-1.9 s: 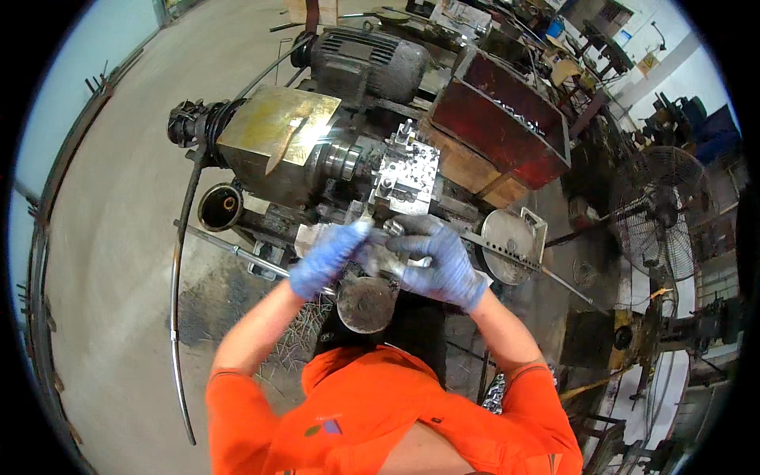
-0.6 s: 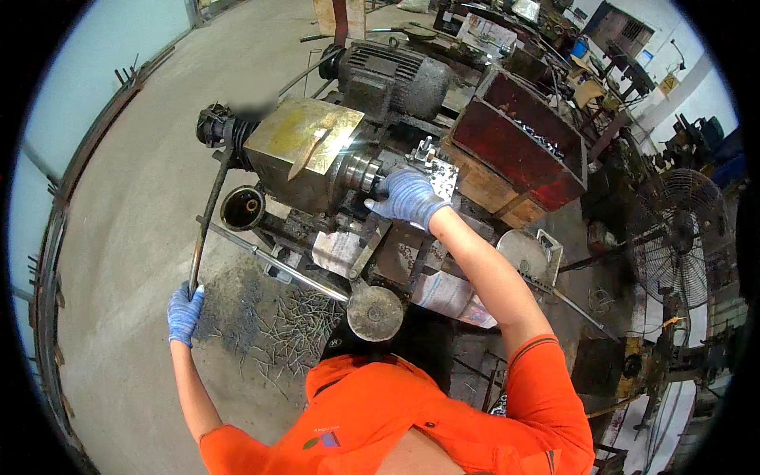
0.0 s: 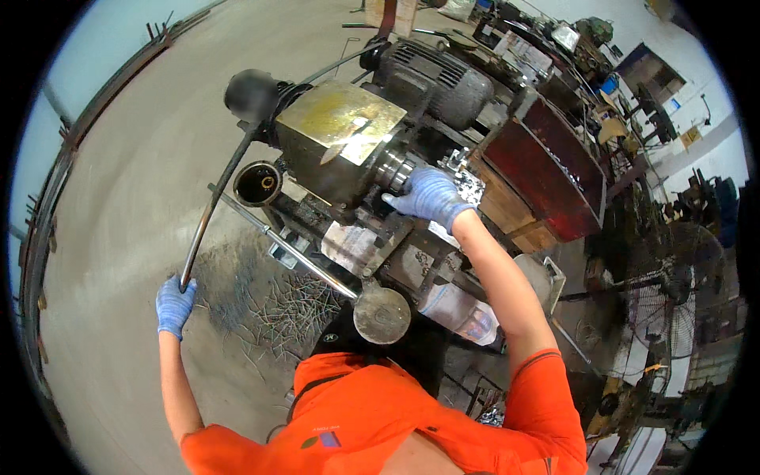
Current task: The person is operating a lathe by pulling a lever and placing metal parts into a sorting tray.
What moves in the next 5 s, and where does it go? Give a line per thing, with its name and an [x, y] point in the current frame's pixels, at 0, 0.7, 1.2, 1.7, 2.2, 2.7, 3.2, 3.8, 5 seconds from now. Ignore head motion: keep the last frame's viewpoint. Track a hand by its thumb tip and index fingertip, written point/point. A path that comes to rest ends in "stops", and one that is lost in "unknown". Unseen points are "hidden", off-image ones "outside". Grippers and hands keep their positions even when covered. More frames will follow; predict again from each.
long curved steel clamping lever: [207, 216] [179, 189] [189, 207] stops
wooden-handled brush: [344, 140] [344, 140] [346, 134] [409, 193] [349, 142] [362, 143] stops
steel feed lever with disc and perforated link: [568, 340] [568, 340] [568, 340] [568, 340] [568, 340] [568, 340] [568, 340] [563, 336] [532, 368]
left hand: [192, 283]/[183, 287] [168, 211]/[162, 199] [345, 157]/[340, 131] [401, 205]/[398, 195] [344, 158]/[341, 141] [216, 210]/[224, 213] [275, 246]/[271, 241] [231, 226]/[228, 227] [244, 199]/[245, 201]
right hand: [388, 200]/[414, 194] [401, 196]/[420, 190] [483, 315]/[488, 312] [487, 329]/[490, 323] [493, 329]/[495, 325] [512, 334]/[516, 332] [516, 347]/[522, 348] [559, 339]/[569, 339] [525, 436]/[530, 440]

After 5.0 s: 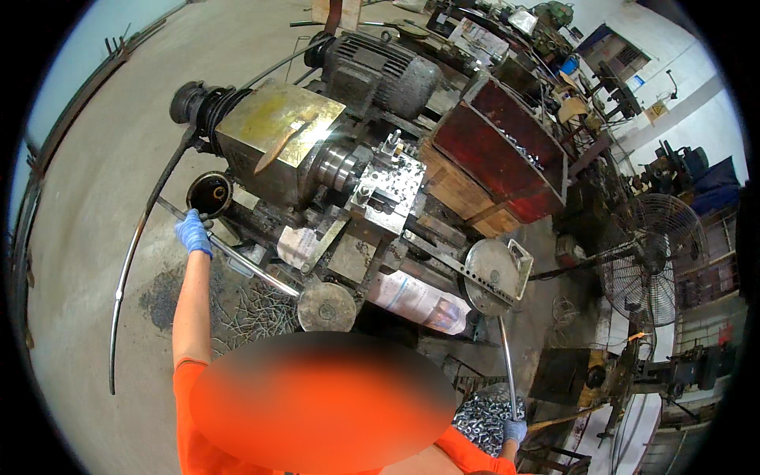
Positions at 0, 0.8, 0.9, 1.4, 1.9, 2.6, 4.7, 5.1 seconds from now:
steel feed lever with disc and perforated link: [506, 350] [504, 349] [504, 351] [505, 349] [503, 350] [502, 351] [498, 352] [534, 314]
right hand: [509, 419]/[514, 424] [505, 421]/[512, 424] [505, 422]/[512, 425] [504, 423]/[511, 426] [500, 422]/[510, 428] [501, 424]/[508, 430] [493, 394]/[504, 395] [531, 317]/[546, 318]

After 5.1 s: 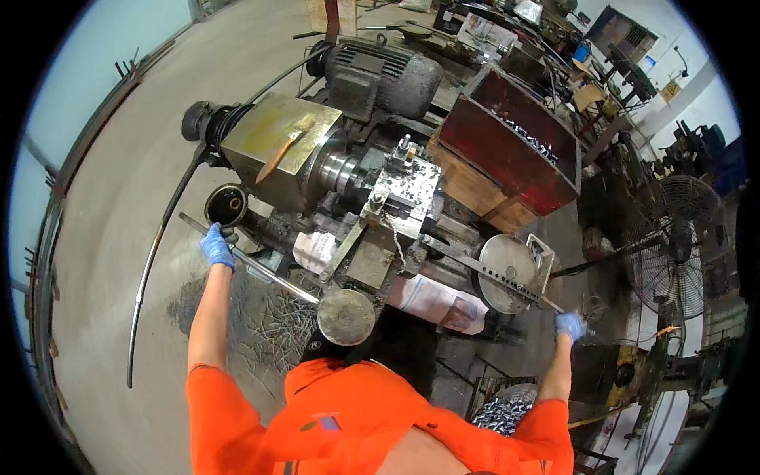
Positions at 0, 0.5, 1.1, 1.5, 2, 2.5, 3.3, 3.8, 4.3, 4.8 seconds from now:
long curved steel clamping lever: [158, 237] [158, 237] [158, 237] [158, 237] [158, 237] [153, 243] [177, 248] [181, 228] [190, 201] [187, 209]
small shiny metal fitting: [360, 182] [360, 182] [360, 182] [360, 182] [360, 182] [361, 186] [350, 184] [418, 168] hidden hidden
left hand: [214, 225]/[218, 227] [215, 225]/[222, 226] [239, 261]/[232, 260] [267, 270]/[261, 270] [238, 270]/[231, 264] [150, 265]/[147, 270] [181, 285]/[176, 299] [186, 254]/[183, 257] [181, 249]/[183, 246] [172, 235]/[176, 254]
right hand: [555, 313]/[571, 313] [470, 294]/[475, 279] [449, 390]/[458, 386] [448, 374]/[459, 372] [467, 281]/[475, 275] [341, 200]/[356, 192] [330, 201]/[353, 193] [406, 165]/[424, 170] [460, 230]/[482, 210] [521, 393]/[521, 400]

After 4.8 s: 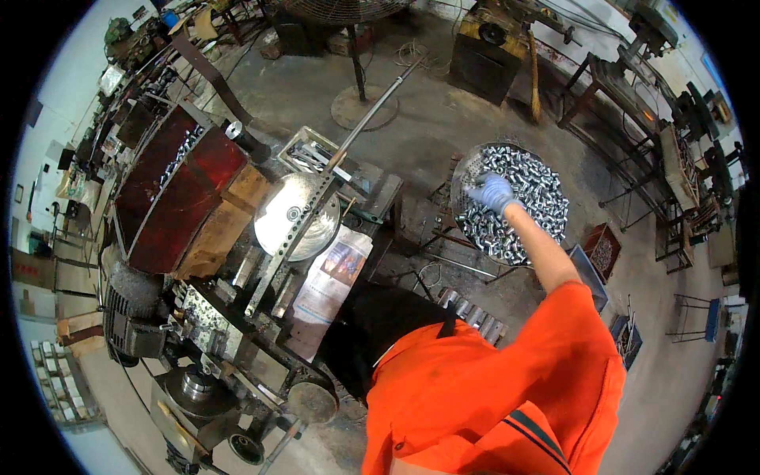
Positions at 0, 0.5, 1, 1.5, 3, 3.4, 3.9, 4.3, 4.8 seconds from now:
wooden-handled brush: [173, 425] [173, 425] [173, 425] [173, 425] [173, 425] [173, 425] [173, 425] [173, 425] [201, 404]
small shiny metal fitting: hidden hidden [467, 193] [447, 166] [196, 361] [193, 368] [195, 364] [199, 372] [199, 372]
left hand: outside outside outside outside outside outside outside [208, 451]/[187, 457] [212, 410]/[202, 405]
right hand: [465, 189]/[477, 185] [450, 196]/[463, 190] [457, 198]/[475, 192] [440, 170]/[444, 167] [184, 379]/[197, 358] [187, 383]/[195, 363] [191, 376]/[194, 361] [281, 329]/[279, 319] [369, 279]/[370, 276]

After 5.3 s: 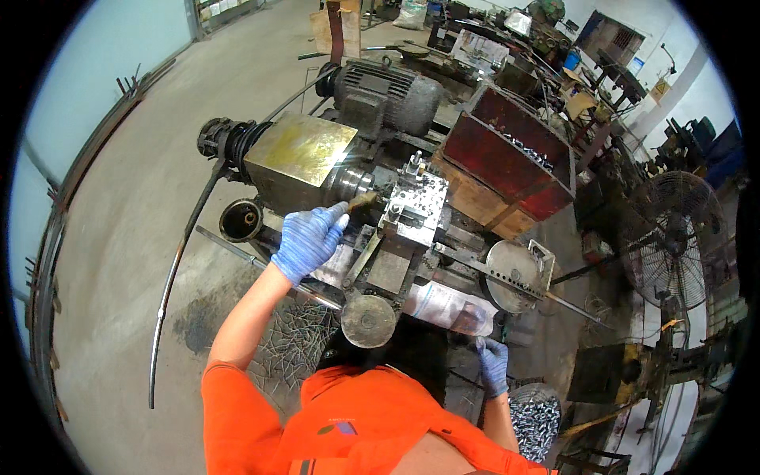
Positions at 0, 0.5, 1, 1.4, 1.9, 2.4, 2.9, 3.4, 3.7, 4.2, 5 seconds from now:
wooden-handled brush: [351, 205] [316, 160] [321, 167] stops
steel feed lever with disc and perforated link: [569, 306] [569, 306] [569, 306] [569, 306] [564, 305] [547, 340] [544, 352] stops
left hand: [347, 220]/[346, 206] [307, 183]/[304, 165] [234, 280]/[236, 285] [263, 274]/[262, 269] [234, 269]/[231, 264] [214, 228]/[220, 236] [224, 233]/[231, 236] stops
right hand: [477, 341]/[474, 342] [490, 335]/[488, 334] [532, 316]/[530, 318] [532, 325]/[531, 325] [560, 311]/[573, 302] [545, 352]/[554, 353] [553, 412]/[557, 416] [549, 414]/[553, 418] [548, 415]/[553, 418] stops

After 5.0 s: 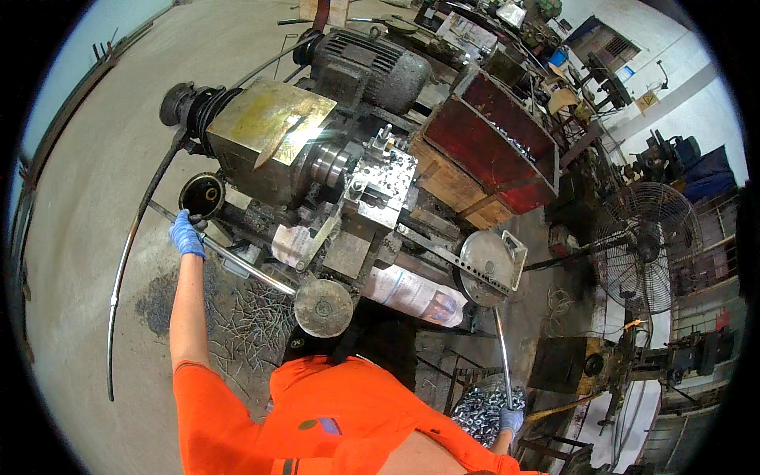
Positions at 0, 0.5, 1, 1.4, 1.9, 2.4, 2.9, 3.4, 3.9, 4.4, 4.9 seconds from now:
steel feed lever with disc and perforated link: [502, 343] [501, 342] [501, 344] [500, 344] [500, 344] [499, 344] [499, 344] [498, 345] [498, 342] [529, 303] [534, 295]
left hand: [185, 208]/[189, 211] [184, 208]/[189, 211] [185, 209]/[190, 211] [184, 209]/[189, 211] [185, 209]/[190, 210] [184, 209]/[190, 211] [185, 208]/[189, 211] [185, 208]/[190, 211] [180, 209]/[185, 211] [188, 209]/[194, 212] [208, 241]/[209, 243]
right hand: [506, 409]/[511, 412] [503, 410]/[510, 414] [500, 412]/[506, 415] [499, 413]/[507, 416] [499, 413]/[506, 418] [498, 412]/[506, 416] [495, 414]/[503, 419] [495, 416]/[502, 420] [495, 365]/[504, 365] [530, 306]/[545, 303] [515, 293]/[539, 287]

